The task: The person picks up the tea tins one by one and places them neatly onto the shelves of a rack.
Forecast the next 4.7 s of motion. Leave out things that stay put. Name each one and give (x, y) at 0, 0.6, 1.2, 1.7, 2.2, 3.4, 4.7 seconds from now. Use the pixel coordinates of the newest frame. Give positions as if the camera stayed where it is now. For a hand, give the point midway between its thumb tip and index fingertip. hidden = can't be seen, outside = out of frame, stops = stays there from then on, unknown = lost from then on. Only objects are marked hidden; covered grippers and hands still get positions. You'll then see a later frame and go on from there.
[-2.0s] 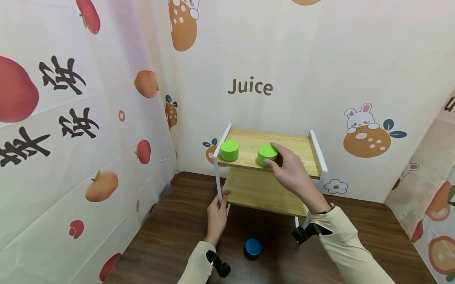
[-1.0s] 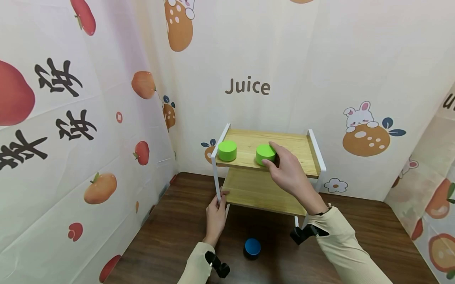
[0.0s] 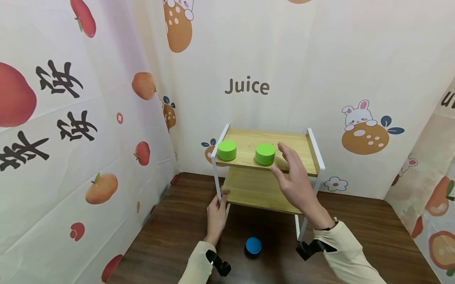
right hand: (275, 155) (281, 197) (274, 229) (268, 247) (263, 255) (258, 255) (258, 253)

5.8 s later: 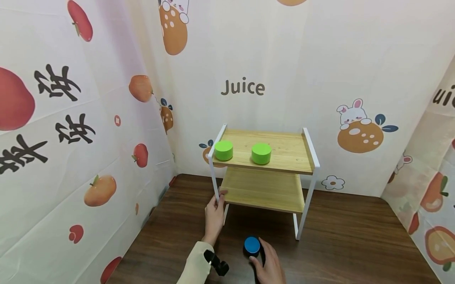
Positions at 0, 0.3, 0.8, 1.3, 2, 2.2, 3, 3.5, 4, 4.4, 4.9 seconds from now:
blue round tea tin: (252, 247) (252, 247) (252, 247) (252, 247) (253, 248) (254, 248) (255, 247) (258, 245) (261, 242) (263, 236) (265, 230)
right hand: (254, 250) (254, 251) (254, 251) (255, 251) (256, 251) (256, 251) (258, 250) (261, 248) (264, 244) (267, 239) (269, 233)

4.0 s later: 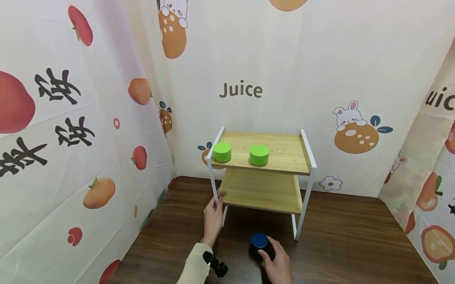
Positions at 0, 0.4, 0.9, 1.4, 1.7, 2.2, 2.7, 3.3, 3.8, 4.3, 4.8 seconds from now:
blue round tea tin: (259, 243) (262, 237) (264, 231) (267, 226) (269, 221) (274, 213) (281, 201) (284, 184) (293, 162) (295, 150) (294, 153)
right hand: (262, 245) (266, 240) (268, 234) (271, 229) (273, 225) (279, 216) (286, 203) (289, 187) (298, 166) (301, 152) (300, 154)

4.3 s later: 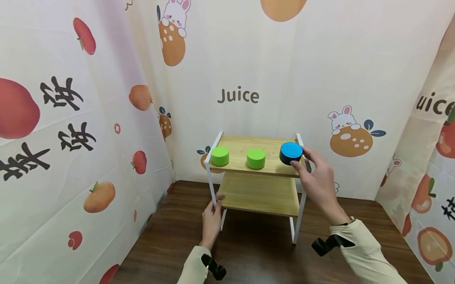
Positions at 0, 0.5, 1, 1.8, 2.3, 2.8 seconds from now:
right hand: (296, 155) (296, 157) (294, 158) (294, 159) (297, 159) (304, 183)

